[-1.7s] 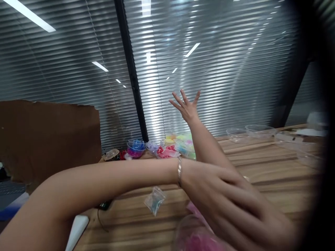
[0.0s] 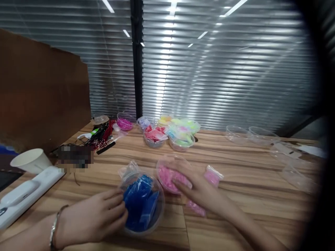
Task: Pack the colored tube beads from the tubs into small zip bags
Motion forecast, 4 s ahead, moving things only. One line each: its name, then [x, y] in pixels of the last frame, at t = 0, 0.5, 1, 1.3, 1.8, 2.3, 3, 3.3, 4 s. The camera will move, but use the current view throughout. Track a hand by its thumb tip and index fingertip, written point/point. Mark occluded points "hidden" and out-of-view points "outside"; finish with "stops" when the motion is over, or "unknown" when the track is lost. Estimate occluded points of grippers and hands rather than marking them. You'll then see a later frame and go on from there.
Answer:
clear tub of blue beads: [141, 204] [136, 201] [139, 200] [134, 198] stops
small clear zip bag: [148, 209] [148, 209] [149, 188] [152, 187] [153, 187] [153, 195] [150, 193] [140, 194] [141, 197]
left hand: [122, 220]/[130, 218] [132, 206]/[142, 188] [140, 200]/[140, 196] [137, 191]/[143, 189] [138, 184]/[146, 183] [138, 191]/[138, 182] [135, 186]/[134, 189] [134, 180]/[128, 188] [137, 193]/[150, 181]
right hand: [173, 181]/[165, 165] [150, 202]/[145, 202] [150, 189]/[146, 188] [154, 202]/[146, 168] [154, 205]/[142, 170] [154, 197]/[145, 179] [153, 196]/[144, 180] [150, 203]/[138, 182] [143, 194]/[134, 185]

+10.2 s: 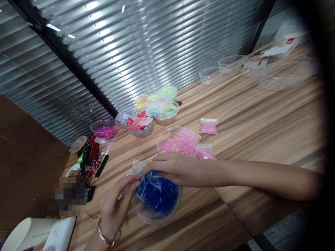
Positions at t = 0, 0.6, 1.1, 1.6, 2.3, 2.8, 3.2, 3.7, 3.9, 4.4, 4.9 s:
small clear zip bag: [147, 183] [148, 186] [147, 182] [145, 180] [144, 180] [145, 180] [145, 176] [144, 182] [144, 181] [145, 179] [140, 181]
left hand: [137, 184]/[136, 176] [134, 183]/[132, 168] [139, 187]/[139, 177] [138, 181]/[133, 177] [134, 182]/[129, 174] [130, 179]/[124, 168] [131, 181]/[134, 169] [136, 183]/[137, 181] [138, 184]/[137, 183] [138, 183]/[138, 185] [131, 182]/[130, 184]
right hand: [158, 173]/[146, 176] [150, 186]/[143, 173] [159, 176]/[148, 179] [157, 173]/[146, 174] [162, 168]/[144, 170] [156, 170]/[142, 171] [157, 171]/[139, 166] [149, 176]/[148, 170] [151, 172]/[148, 172] [153, 167]/[153, 164] [155, 152]/[152, 149]

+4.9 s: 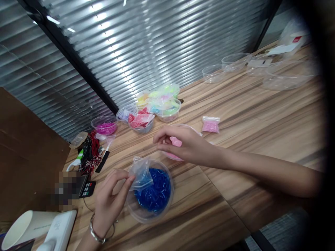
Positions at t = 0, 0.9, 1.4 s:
small clear zip bag: [141, 177] [144, 181] [147, 187]
left hand: [132, 178]/[131, 180] [136, 185]/[137, 187] unknown
right hand: [158, 149]/[155, 146] [154, 186]/[155, 183] [155, 184]/[156, 184]

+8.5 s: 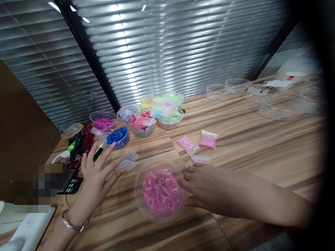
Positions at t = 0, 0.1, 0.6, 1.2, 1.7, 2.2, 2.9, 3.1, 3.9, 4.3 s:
small clear zip bag: [125, 165] [124, 164] [136, 189] [144, 196] [140, 187] [141, 182] [138, 195] [138, 205] [163, 226] [160, 217]
left hand: [121, 168]/[124, 158] [120, 168]/[122, 160] [128, 187]/[133, 181] [133, 197]/[131, 197] [125, 191]/[113, 207] [130, 194]/[122, 202] [133, 226]/[127, 173] [134, 236]/[132, 184] [143, 236]/[162, 224] [155, 219]/[158, 200]
right hand: [188, 193]/[191, 205] [189, 195]/[192, 204] [164, 184]/[159, 175] [157, 191]/[166, 199] [153, 202]/[154, 201] [153, 191]/[162, 192] [149, 189]/[159, 204] [150, 200]/[160, 206] [165, 223]/[167, 219] [161, 216]/[163, 213]

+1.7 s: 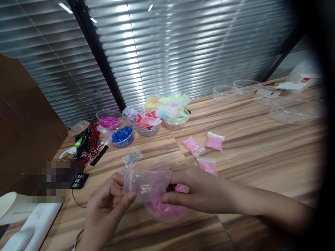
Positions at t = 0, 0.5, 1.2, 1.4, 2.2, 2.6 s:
small clear zip bag: [147, 185] [148, 181] [145, 194] [145, 203] [169, 226] [165, 217]
left hand: [131, 189]/[120, 204] [136, 192]/[128, 200] [140, 224]/[134, 171] [141, 234]/[140, 182] [149, 235]/[168, 224] [161, 219]/[165, 200]
right hand: [161, 202]/[161, 201] [160, 190]/[168, 192] [156, 188]/[166, 203] [156, 199]/[166, 206] [171, 223]/[172, 219] [166, 216]/[168, 213]

